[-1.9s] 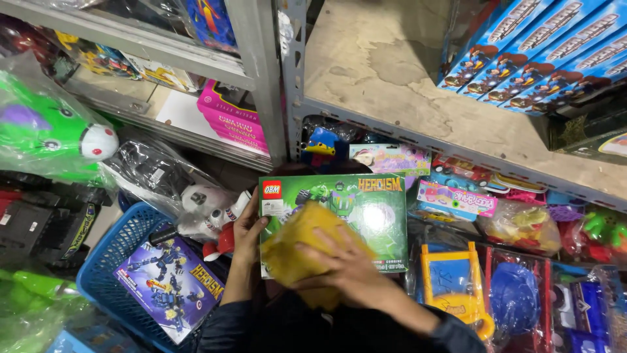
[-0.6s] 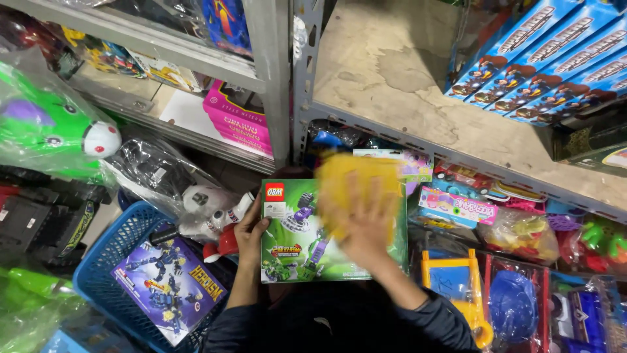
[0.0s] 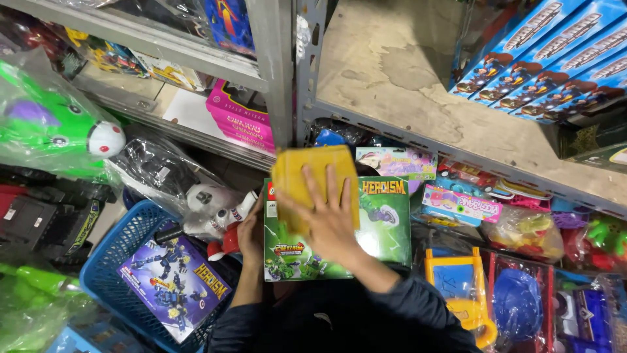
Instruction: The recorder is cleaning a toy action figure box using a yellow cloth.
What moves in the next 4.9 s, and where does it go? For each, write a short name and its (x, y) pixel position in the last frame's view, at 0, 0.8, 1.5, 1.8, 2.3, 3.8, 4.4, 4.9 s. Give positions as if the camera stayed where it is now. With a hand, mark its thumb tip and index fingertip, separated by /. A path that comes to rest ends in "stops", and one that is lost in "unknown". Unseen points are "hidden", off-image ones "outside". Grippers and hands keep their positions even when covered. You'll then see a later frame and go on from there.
green Heroism action figure box: (337, 227) (336, 229) (338, 230) (336, 232) (340, 234) (405, 246) (385, 218) (356, 217)
yellow cloth: (315, 190) (332, 258) (381, 251) (397, 232) (325, 211) (445, 208) (482, 212) (461, 197)
left hand: (253, 217)/(263, 194) (261, 211)/(265, 192) (277, 219)/(266, 188) (276, 218)/(264, 191) (276, 218)/(256, 189) (381, 241)/(381, 193) (336, 211)/(307, 171) (303, 216)/(281, 180)
right hand: (312, 230)/(278, 200) (349, 293)/(313, 292) (381, 292)/(345, 266) (383, 272)/(363, 235) (326, 230)/(302, 211) (403, 272)/(446, 195) (466, 239)/(456, 219) (471, 218)/(474, 219)

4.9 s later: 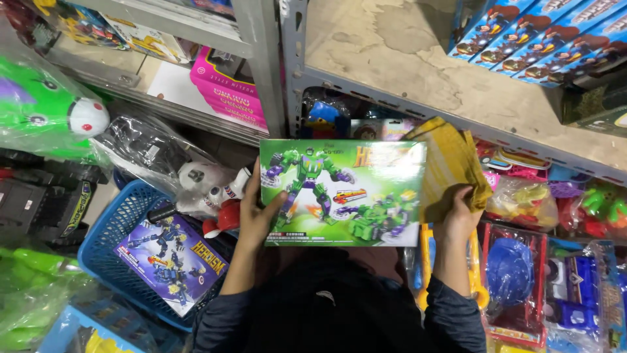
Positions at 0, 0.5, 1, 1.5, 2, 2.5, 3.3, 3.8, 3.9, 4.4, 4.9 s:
green Heroism action figure box: (342, 193) (332, 198) (328, 199) (330, 196) (332, 194) (328, 195) (329, 198) (322, 198) stops
yellow cloth: (449, 169) (372, 175) (357, 188) (313, 180) (272, 173) (317, 189) (291, 237) (351, 218) (385, 195) (347, 178) (286, 157)
left hand: (287, 195)/(262, 158) (280, 201)/(256, 168) (273, 198)/(252, 171) (253, 193)/(252, 174) (233, 200)/(254, 187) (228, 198)/(250, 180) (254, 198)/(253, 177) (249, 194)/(244, 175) (255, 195)/(245, 176) (253, 194)/(245, 175) (238, 202)/(239, 185)
right hand: (459, 189)/(462, 190) (347, 209)/(346, 171) (343, 213)/(332, 184) (297, 216)/(286, 187) (284, 206)/(251, 182) (297, 231)/(284, 204) (306, 259)/(274, 254) (341, 251)/(328, 222) (362, 226)/(354, 194) (328, 200)/(321, 172) (274, 203)/(254, 172)

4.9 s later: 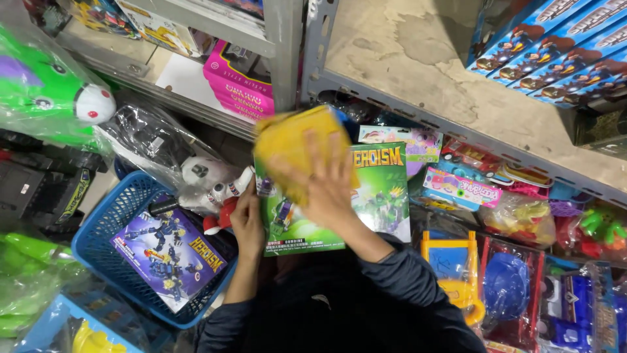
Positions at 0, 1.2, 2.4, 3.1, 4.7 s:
green Heroism action figure box: (333, 199) (335, 197) (332, 199) (331, 193) (368, 169)
yellow cloth: (304, 155) (307, 242) (368, 191) (302, 202) hidden
left hand: (250, 197)/(252, 180) (262, 190)/(256, 168) (261, 194)/(255, 173) (236, 204)/(253, 181) (288, 171)/(270, 141)
right hand: (288, 200)/(271, 169) (333, 260)/(295, 256) (358, 212)/(350, 178) (293, 238)/(273, 209) outside

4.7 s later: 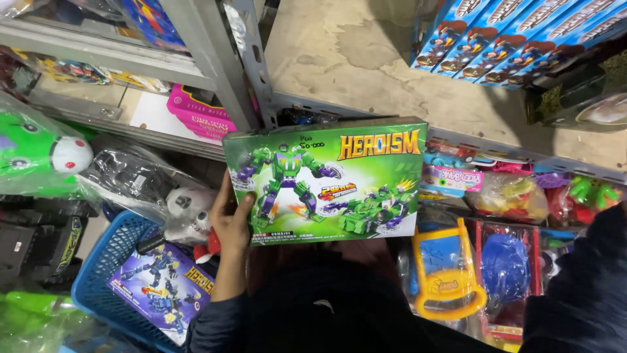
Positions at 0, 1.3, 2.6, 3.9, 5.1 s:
green Heroism action figure box: (328, 182) (371, 44) outside outside outside
left hand: (252, 194)/(231, 168) (298, 89)/(277, 48) (331, 0)/outside outside outside
right hand: (562, 167)/(606, 106) (416, 96)/(449, 58) (405, 23)/outside (394, 11)/outside outside

